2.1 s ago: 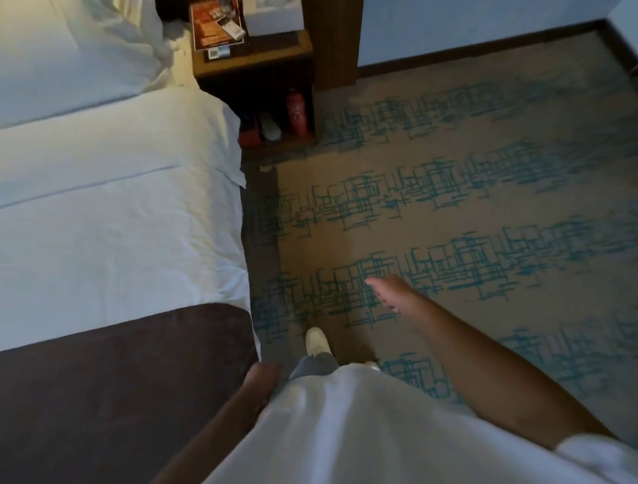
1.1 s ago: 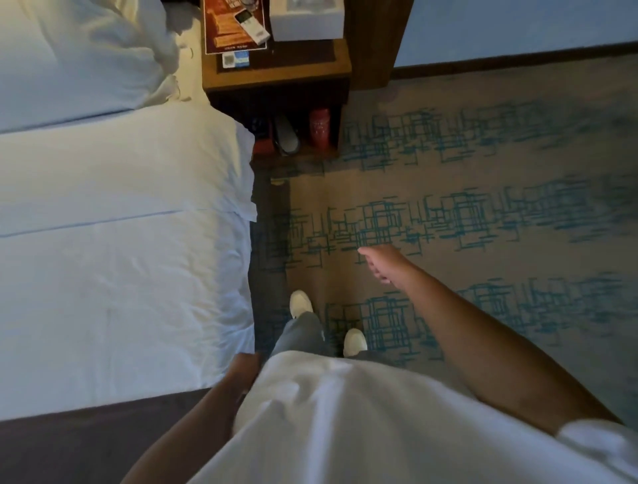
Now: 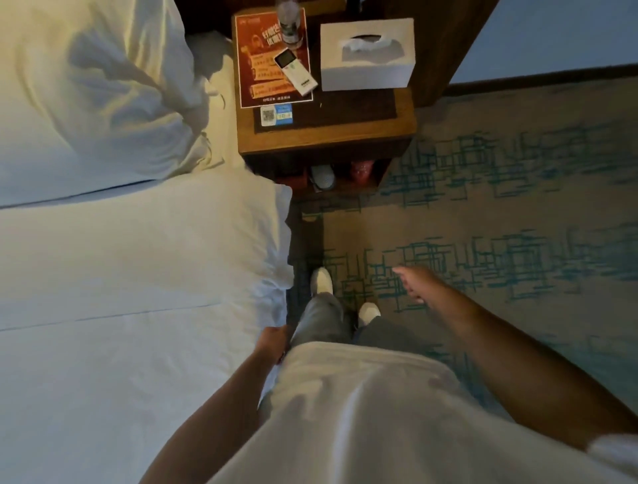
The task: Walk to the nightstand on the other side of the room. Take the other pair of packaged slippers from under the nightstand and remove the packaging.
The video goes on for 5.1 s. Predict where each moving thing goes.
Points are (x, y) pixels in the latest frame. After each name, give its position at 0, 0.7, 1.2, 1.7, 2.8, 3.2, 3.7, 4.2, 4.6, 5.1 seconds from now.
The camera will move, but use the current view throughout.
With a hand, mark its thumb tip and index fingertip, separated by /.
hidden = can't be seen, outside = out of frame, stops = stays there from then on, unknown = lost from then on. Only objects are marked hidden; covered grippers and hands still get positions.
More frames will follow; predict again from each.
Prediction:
white slipper with grey trim: (322, 176) (322, 176) (322, 176) (322, 176) (323, 177) (326, 179) (327, 193) (330, 228) (329, 250) (333, 275)
clear plastic wrapper: (322, 176) (322, 176) (322, 176) (322, 176) (323, 177) (326, 179) (327, 193) (330, 227) (329, 250) (332, 274)
left hand: (289, 328)/(287, 347) (312, 233)/(308, 226) (321, 210)/(314, 195) (324, 198)/(318, 180) (330, 206)/(329, 190) (329, 204)/(326, 195) (321, 188)/(314, 187) (330, 222)/(331, 221) (329, 242)/(328, 235) (334, 264)/(332, 253)
right hand: (395, 271)/(406, 281) (376, 238)/(382, 234) (350, 221)/(354, 203) (332, 198)/(330, 176) (324, 181)/(340, 167) (324, 181)/(334, 174) (329, 199)/(331, 192) (334, 230)/(332, 226) (334, 261)/(331, 254) (340, 286)/(348, 270)

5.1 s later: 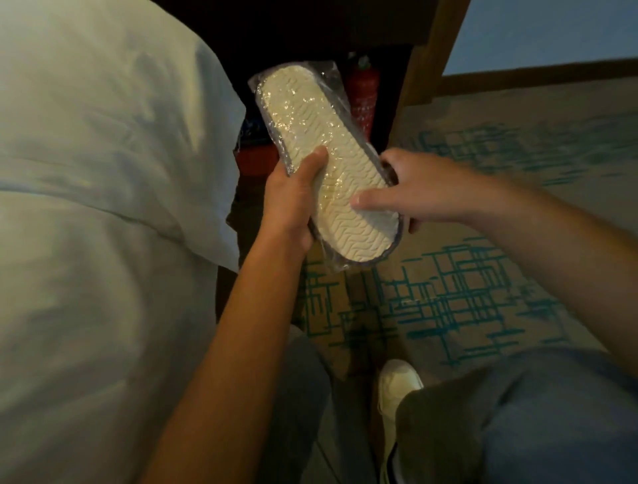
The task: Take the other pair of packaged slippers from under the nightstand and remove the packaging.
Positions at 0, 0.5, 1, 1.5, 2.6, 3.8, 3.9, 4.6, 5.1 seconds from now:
white slipper with grey trim: (328, 165) (317, 176) (344, 181) (346, 199) (389, 220) (393, 225) (384, 224) (358, 229) (364, 238)
clear plastic wrapper: (326, 163) (317, 176) (342, 181) (345, 197) (389, 219) (392, 225) (384, 222) (357, 224) (362, 232)
left hand: (329, 158)/(322, 153) (326, 179)/(313, 168) (348, 180)/(337, 172) (308, 217)/(332, 212) (362, 262)/(350, 241) (346, 254)/(363, 257) (354, 255)/(363, 256) (354, 257)/(355, 261) (361, 267)/(358, 253)
right hand: (350, 203)/(363, 179) (350, 229)/(349, 179) (376, 230)/(381, 211) (380, 245)/(375, 224) (409, 258)/(402, 244) (405, 253)/(403, 242) (400, 255)/(398, 244) (386, 265)/(376, 261) (390, 265)/(382, 259)

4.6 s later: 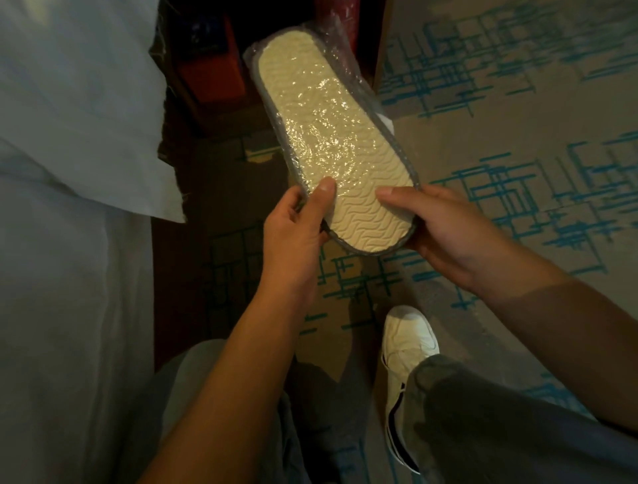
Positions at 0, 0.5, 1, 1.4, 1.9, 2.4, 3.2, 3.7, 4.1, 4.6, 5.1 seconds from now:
white slipper with grey trim: (335, 143) (346, 157) (332, 158) (335, 165) (356, 200) (360, 205) (399, 198) (410, 169) (394, 141) (367, 161) (350, 165)
clear plastic wrapper: (333, 136) (342, 148) (326, 147) (321, 143) (287, 132) (284, 123) (287, 169) (328, 185) (358, 235) (368, 267) (400, 257)
left hand: (333, 186)/(335, 193) (344, 201)/(340, 182) (329, 166)/(338, 166) (334, 159)/(332, 153) (302, 146)/(301, 146) (301, 138)/(292, 140) (290, 165)/(286, 153) (323, 187)/(327, 176) (356, 185)/(347, 144) (353, 177)/(341, 169) (334, 179)/(335, 168)
right hand: (380, 194)/(366, 190) (386, 195)/(375, 188) (383, 210)/(378, 193) (400, 217)/(387, 194) (417, 245)/(403, 224) (401, 232)/(390, 212) (457, 237)/(432, 210) (466, 215)/(441, 198) (434, 187)/(415, 175) (432, 170)/(404, 177) (417, 203)/(411, 207)

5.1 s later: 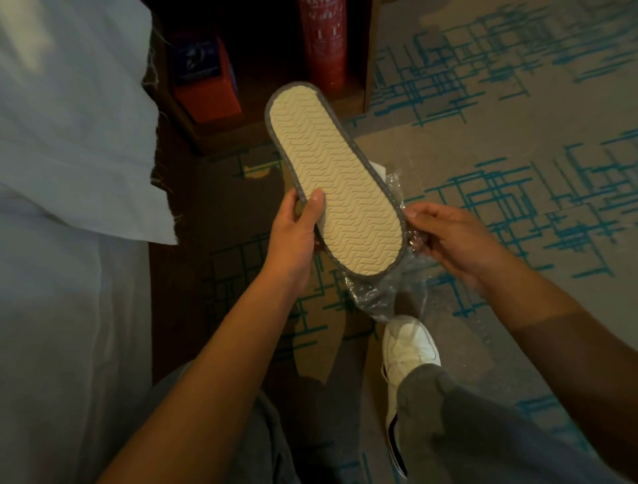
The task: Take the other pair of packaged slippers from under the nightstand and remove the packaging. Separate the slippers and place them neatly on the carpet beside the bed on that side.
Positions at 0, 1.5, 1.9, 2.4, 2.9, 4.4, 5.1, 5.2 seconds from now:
white slipper with grey trim: (336, 181) (282, 167) (280, 148) (301, 115) (292, 128) (254, 138) (301, 318) (311, 328)
white slipper with grey trim: hidden hidden hidden (255, 110) (258, 142) (209, 155) (336, 446) (350, 438)
clear plastic wrapper: (391, 269) (358, 154) (355, 160) stops
left hand: (321, 195)/(322, 184) (267, 175)/(268, 173) (263, 154)/(264, 153) (278, 99)/(280, 98) (245, 96)/(313, 95) (206, 115)/(213, 133) (340, 452)/(326, 451) (351, 448)/(340, 451)
right hand: (405, 215)/(398, 219) (358, 104)/(365, 105) (329, 115)/(330, 103) (311, 102)/(323, 72) (296, 151)/(305, 75) (285, 183)/(229, 124) (316, 301)/(300, 297) (320, 315)/(304, 307)

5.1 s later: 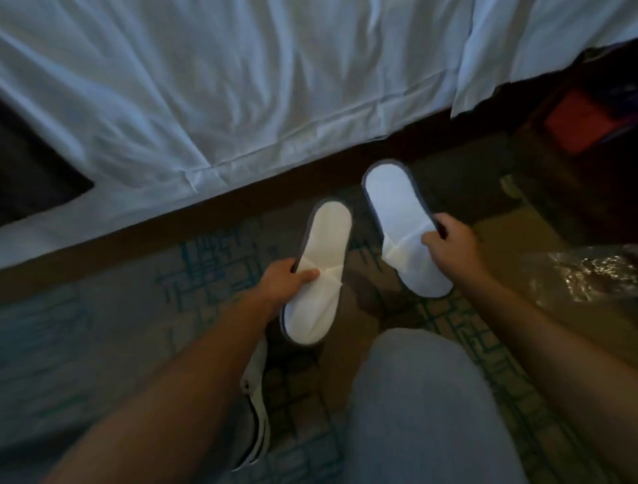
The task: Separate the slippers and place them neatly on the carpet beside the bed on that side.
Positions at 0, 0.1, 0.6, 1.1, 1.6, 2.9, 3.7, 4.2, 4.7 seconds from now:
white slipper with grey trim: (407, 229) (393, 245) (353, 262) (350, 270) (349, 267) (332, 269) (333, 272) (323, 274) (322, 275)
white slipper with grey trim: (319, 271) (318, 289) (302, 324) (302, 321) (300, 320) (287, 290) stops
left hand: (319, 272)/(312, 267) (315, 287)/(306, 284) (293, 319)/(284, 309) (313, 354)/(319, 310) (303, 359)/(313, 302) (297, 322)/(293, 269) (301, 321)/(285, 279) stops
right hand: (425, 236)/(423, 225) (408, 247)/(408, 236) (364, 256)/(358, 238) (359, 311)/(342, 272) (362, 307)/(343, 275) (327, 276)/(329, 265) (333, 300)/(337, 266) (324, 303)/(325, 265) (324, 305)/(321, 268)

